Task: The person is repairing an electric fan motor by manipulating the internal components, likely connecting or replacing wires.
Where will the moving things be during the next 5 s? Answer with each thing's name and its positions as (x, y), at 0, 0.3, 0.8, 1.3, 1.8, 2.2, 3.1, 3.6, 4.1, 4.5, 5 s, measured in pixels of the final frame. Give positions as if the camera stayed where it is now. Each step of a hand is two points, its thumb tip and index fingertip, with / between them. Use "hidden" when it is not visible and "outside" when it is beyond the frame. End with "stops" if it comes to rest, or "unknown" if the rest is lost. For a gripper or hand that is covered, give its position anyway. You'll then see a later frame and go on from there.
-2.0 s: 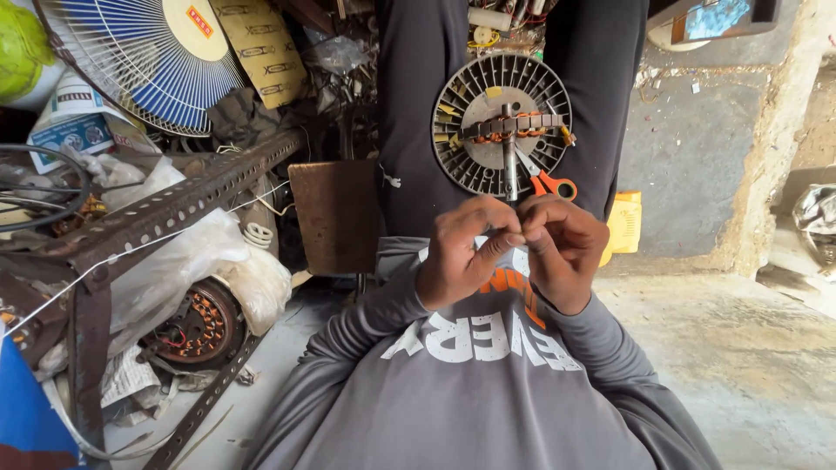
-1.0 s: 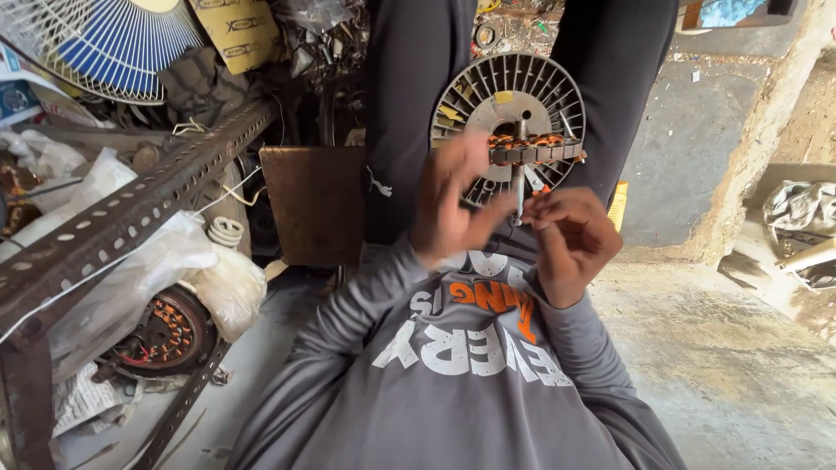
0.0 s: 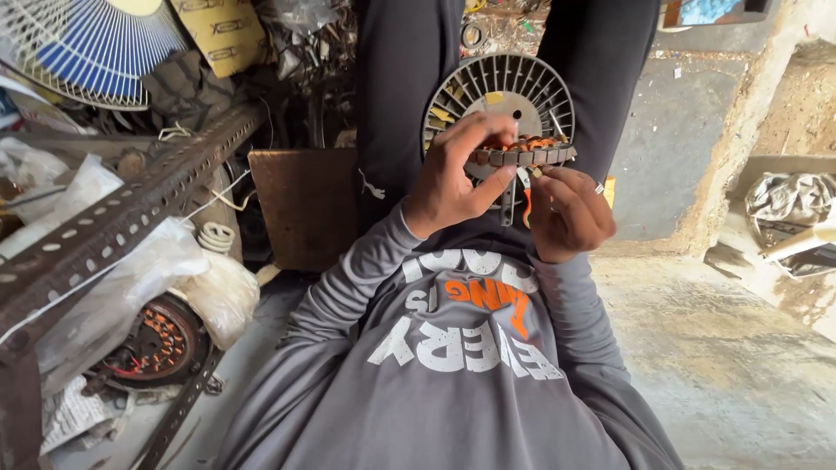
copper-wound fan stator with shaft: (520, 154) (526, 156) (526, 146) (524, 146) (527, 152) (523, 156) (527, 149) (525, 149) (523, 168) (529, 171) (532, 149)
small yellow-handled screwdriver: (558, 129) (558, 129) (558, 129) (558, 129) (558, 129) (558, 129) (558, 129) (558, 129) (560, 137) (563, 143) (565, 150)
left hand: (510, 165)/(512, 122) (516, 169)/(518, 143) (519, 161)/(515, 145) (518, 158)/(515, 143) (519, 169)/(521, 147) (525, 175)/(521, 146) (529, 176)/(523, 136) (523, 169)/(522, 133) (523, 183)/(520, 155) (538, 194)/(526, 165) (528, 177)/(523, 138)
right hand: (539, 169)/(548, 173) (541, 171)/(544, 172) (533, 166)/(539, 165) (531, 164)/(533, 160) (528, 171)/(531, 166) (530, 167)/(559, 165) (539, 166)/(555, 175) (538, 163)/(554, 164) (536, 181)/(554, 174) (528, 203)/(555, 178) (589, 188)/(600, 175)

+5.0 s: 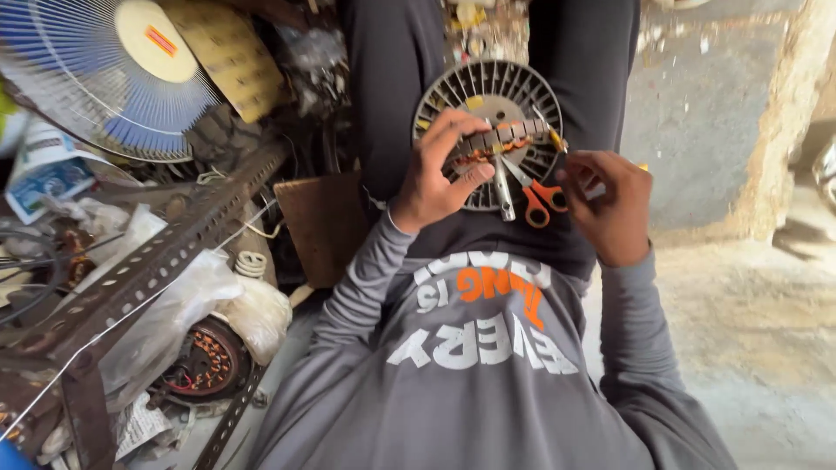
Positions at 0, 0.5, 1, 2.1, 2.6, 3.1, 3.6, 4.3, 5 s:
copper-wound fan stator with shaft: (499, 140) (495, 142) (487, 138) (478, 149) (474, 151) (492, 140) (497, 142) stops
small yellow-handled screwdriver: (555, 138) (621, 133) (545, 159) (515, 171) (525, 143) (547, 180) (525, 180) (547, 176) (530, 173)
left hand: (494, 167)/(486, 130) (496, 159)/(481, 133) (495, 173)/(484, 144) (488, 174)/(475, 154) (489, 177)/(477, 154) (498, 161)/(482, 134) (501, 161)/(488, 131) stops
right hand: (565, 172)/(573, 158) (615, 122)/(618, 114) (542, 150)/(556, 140) (501, 172)/(529, 153) (495, 141)/(520, 136) (543, 173)/(565, 167) (518, 173)/(533, 168) (539, 167)/(543, 162) (528, 168)/(536, 167)

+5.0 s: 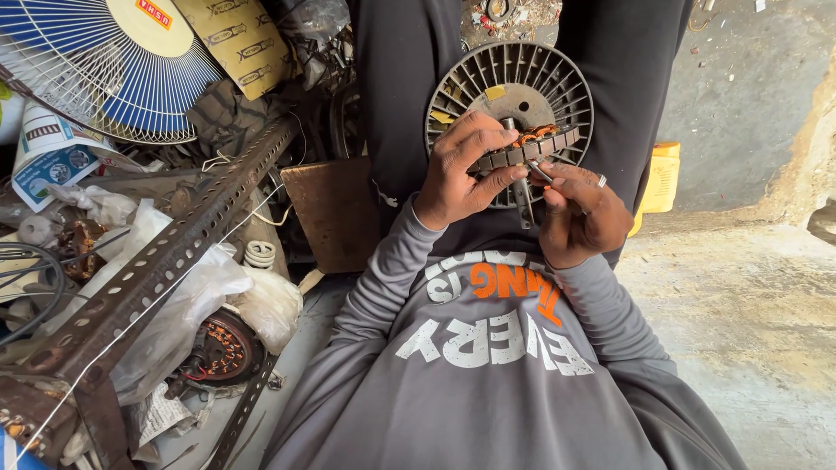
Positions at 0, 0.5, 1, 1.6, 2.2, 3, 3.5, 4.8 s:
copper-wound fan stator with shaft: (524, 150) (523, 155) (529, 159) (512, 158) (515, 156) (512, 151) (512, 145) (500, 154)
small yellow-handled screwdriver: (554, 181) (548, 184) (605, 188) (574, 169) (590, 188) (581, 173) (612, 185) (538, 187)
left hand: (527, 173)/(514, 136) (528, 180)/(514, 142) (521, 182)/(515, 147) (512, 183)/(497, 148) (508, 187)/(500, 149) (517, 196)/(503, 153) (505, 174)/(502, 135) (493, 180)/(499, 144)
right hand: (554, 182)/(562, 179) (548, 185)/(560, 183) (603, 211)/(617, 191) (535, 181)/(583, 176) (550, 193)/(599, 199) (536, 178)/(587, 184) (595, 197)/(610, 179) (539, 187)/(540, 188)

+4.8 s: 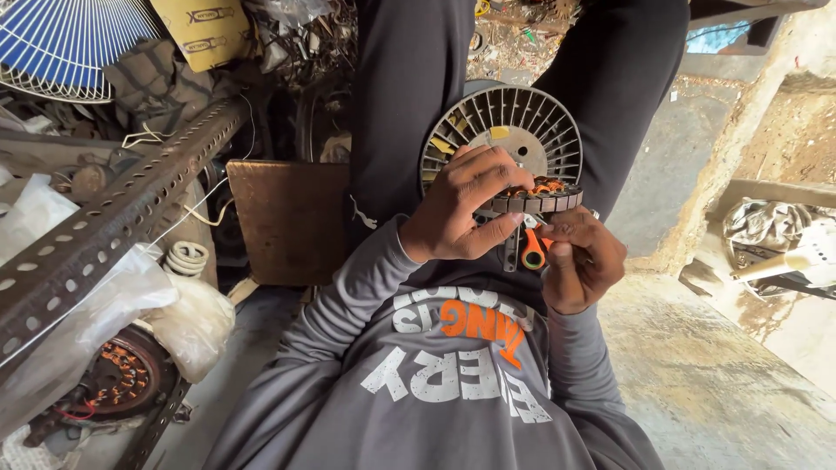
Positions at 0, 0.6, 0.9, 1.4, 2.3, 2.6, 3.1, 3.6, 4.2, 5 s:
small yellow-handled screwdriver: (554, 234) (542, 227) (537, 225) (535, 220) (531, 222) (529, 217) (533, 211) (628, 206) (611, 178) (554, 240)
left hand: (516, 222)/(527, 186) (524, 218)/(528, 184) (524, 217)/(523, 183) (522, 211)/(520, 182) (520, 212)/(519, 185) (523, 210)/(521, 182) (525, 210)/(529, 179) (526, 218)/(523, 190) (536, 215)/(521, 185) (519, 216)/(521, 181)
right hand: (558, 236)/(552, 234) (546, 230)/(544, 230) (539, 227)/(539, 227) (543, 228)/(536, 223) (533, 234)/(529, 226) (526, 232)/(526, 225) (535, 230)/(532, 219) (568, 220)/(597, 204) (549, 211)/(593, 210) (526, 230)/(538, 237)

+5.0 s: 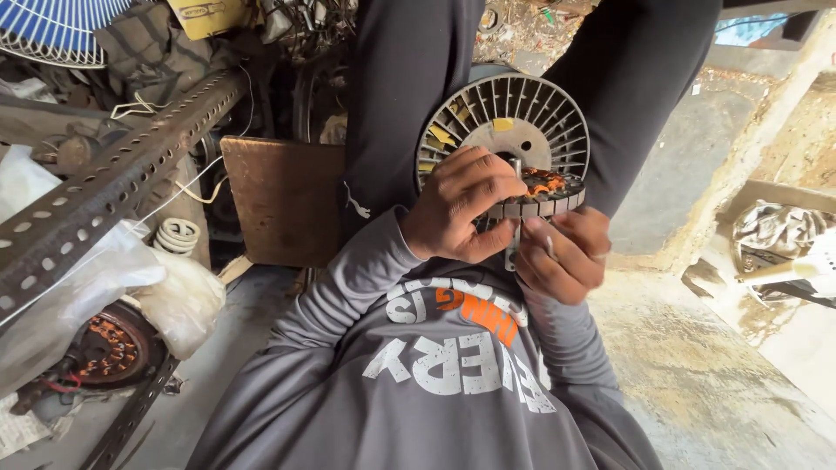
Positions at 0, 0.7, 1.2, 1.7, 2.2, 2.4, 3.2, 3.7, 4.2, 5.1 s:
copper-wound fan stator with shaft: (529, 195) (514, 196) (502, 195) (504, 192) (509, 192) (510, 191) (510, 190) (514, 192) (519, 192) (526, 185)
small yellow-handled screwdriver: (550, 248) (584, 291) (554, 241) (554, 234) (554, 237) (553, 233) (539, 241) (508, 230) (624, 250) (597, 197)
left hand: (515, 222)/(520, 186) (518, 226)/(510, 187) (509, 223)/(502, 185) (509, 223)/(502, 185) (511, 224)/(505, 183) (511, 223)/(506, 183) (511, 223)/(506, 184) (515, 222)/(511, 185) (521, 221)/(514, 183) (530, 236)/(531, 193)
right hand: (522, 236)/(533, 244) (576, 284)/(566, 261) (548, 230)/(563, 226) (547, 225)/(559, 220) (547, 226)/(559, 222) (547, 221)/(557, 221) (530, 220)/(543, 221) (497, 221)/(515, 231) (633, 257)/(640, 246) (588, 190)/(592, 191)

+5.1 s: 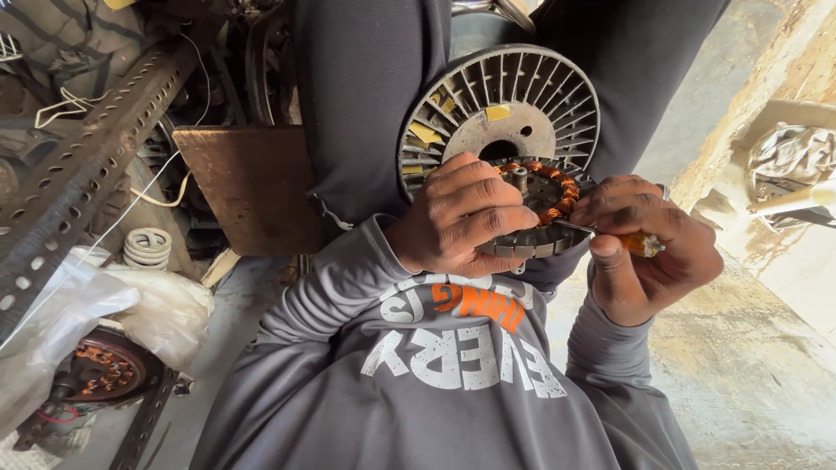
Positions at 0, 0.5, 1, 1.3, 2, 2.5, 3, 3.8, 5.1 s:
copper-wound fan stator with shaft: (529, 206) (540, 205) (544, 227) (545, 224) (529, 203) (529, 203) (542, 220) (540, 253) (554, 280)
small yellow-handled screwdriver: (614, 238) (712, 225) (687, 233) (675, 237) (618, 197) (608, 193) (648, 199) (552, 232) hidden
left hand: (535, 266)/(534, 217) (540, 258)/(535, 213) (548, 267)/(538, 225) (555, 265)/(535, 220) (540, 256)/(527, 218) (538, 258)/(527, 220) (544, 268)/(533, 223) (548, 285)/(538, 237) (501, 337)/(532, 227)
right hand: (603, 231)/(607, 222) (690, 217)/(686, 207) (580, 204)/(589, 192) (694, 238)/(676, 228) (618, 196)/(606, 201) (600, 173)/(602, 190) (651, 207)/(645, 204) (537, 269)/(560, 245) outside

